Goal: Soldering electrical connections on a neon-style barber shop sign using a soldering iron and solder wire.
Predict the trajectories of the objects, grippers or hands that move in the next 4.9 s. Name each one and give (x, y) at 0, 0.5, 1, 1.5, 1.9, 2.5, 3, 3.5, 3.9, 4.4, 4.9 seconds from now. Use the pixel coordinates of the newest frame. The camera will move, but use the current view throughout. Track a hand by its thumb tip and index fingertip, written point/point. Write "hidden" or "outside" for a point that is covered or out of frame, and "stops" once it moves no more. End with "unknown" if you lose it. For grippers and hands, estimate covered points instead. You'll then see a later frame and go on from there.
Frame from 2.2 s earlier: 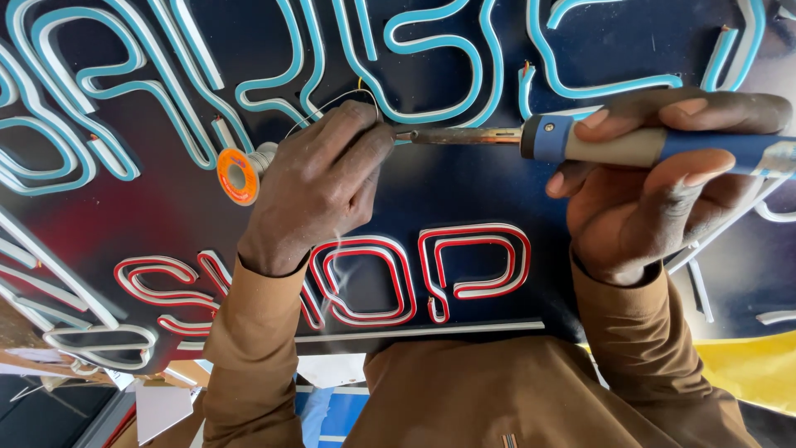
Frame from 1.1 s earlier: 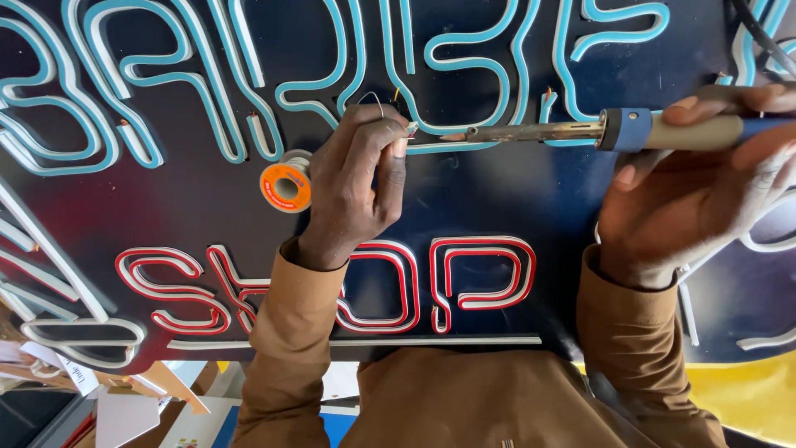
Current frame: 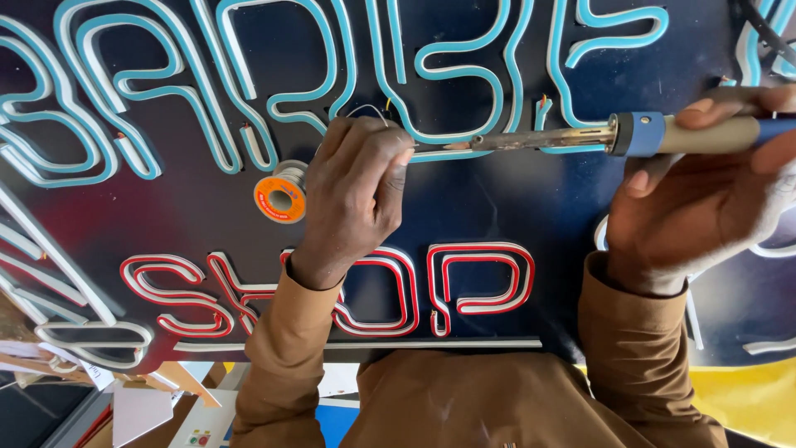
blue and grey soldering iron: (647, 134) (639, 137) (611, 147) (593, 152) stops
left hand: (400, 150)/(407, 153) (396, 158)/(404, 162) (391, 162)/(403, 164) (388, 163)/(405, 169) (386, 164)/(402, 170) (386, 165)/(401, 173) (384, 164)/(401, 172) (384, 169)/(402, 173) (383, 167)/(401, 174) (388, 170)/(400, 175) (388, 172)/(400, 174)
right hand: (785, 146)/(757, 101) (773, 146)/(743, 107) (752, 147)/(722, 114) (726, 148)/(686, 125) stops

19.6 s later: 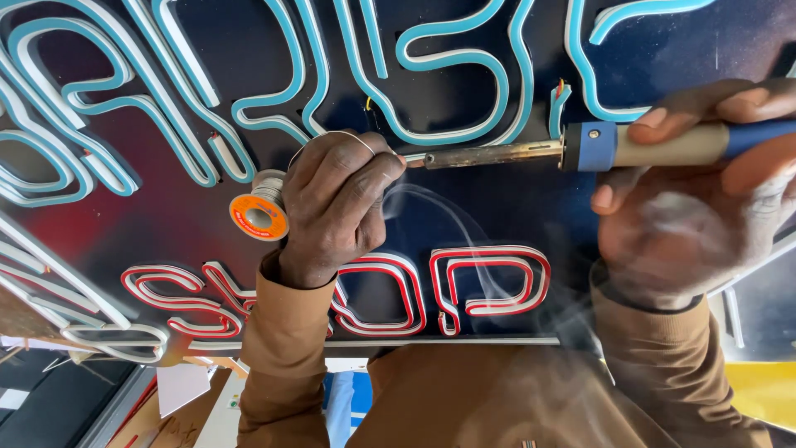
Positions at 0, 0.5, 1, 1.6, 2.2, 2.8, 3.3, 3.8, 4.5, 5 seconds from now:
blue and grey soldering iron: (609, 146) (610, 145) (607, 145) (627, 139) (626, 144) (612, 150) stops
left hand: (375, 176)/(397, 165) (366, 171)/(397, 165) (370, 169)/(399, 163) (374, 167)/(392, 159) (366, 170)/(381, 170) (369, 174)/(383, 173) (368, 175)/(382, 175) (366, 176)/(380, 176) (366, 177)/(381, 175) (359, 173)/(381, 175)
right hand: (768, 155)/(738, 103) (768, 160)/(743, 102) (766, 173)/(746, 110) (774, 154)/(757, 86) (765, 156)/(753, 83) (779, 184)/(752, 116) (733, 193)/(760, 116) (694, 203)/(769, 127) (644, 205)/(772, 147) (615, 194)/(763, 154)

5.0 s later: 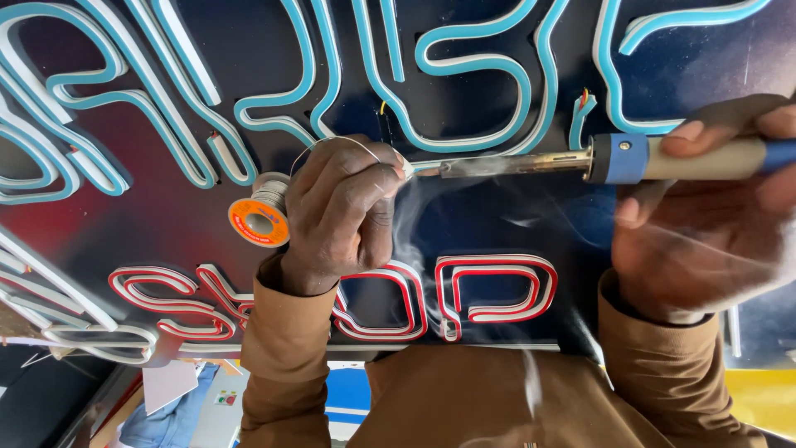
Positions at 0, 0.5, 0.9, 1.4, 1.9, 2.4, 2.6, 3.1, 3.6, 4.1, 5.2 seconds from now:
blue and grey soldering iron: (631, 158) (651, 157) outside outside outside outside outside (793, 405) (682, 407) (653, 368) (602, 432)
crumpled white cloth: hidden hidden outside outside outside outside outside (641, 383) (573, 386) (487, 367) (483, 361)
left hand: (372, 177)/(395, 179) (371, 176)/(388, 174) (383, 199)/(359, 144) (464, 424)/(481, 376) outside outside outside outside outside (405, 438)/(406, 429) (425, 440)/(423, 406)
right hand: (631, 203)/(795, 170) (770, 170)/(735, 155) outside outside outside outside outside outside outside/(749, 428) (765, 422)/(719, 387) outside

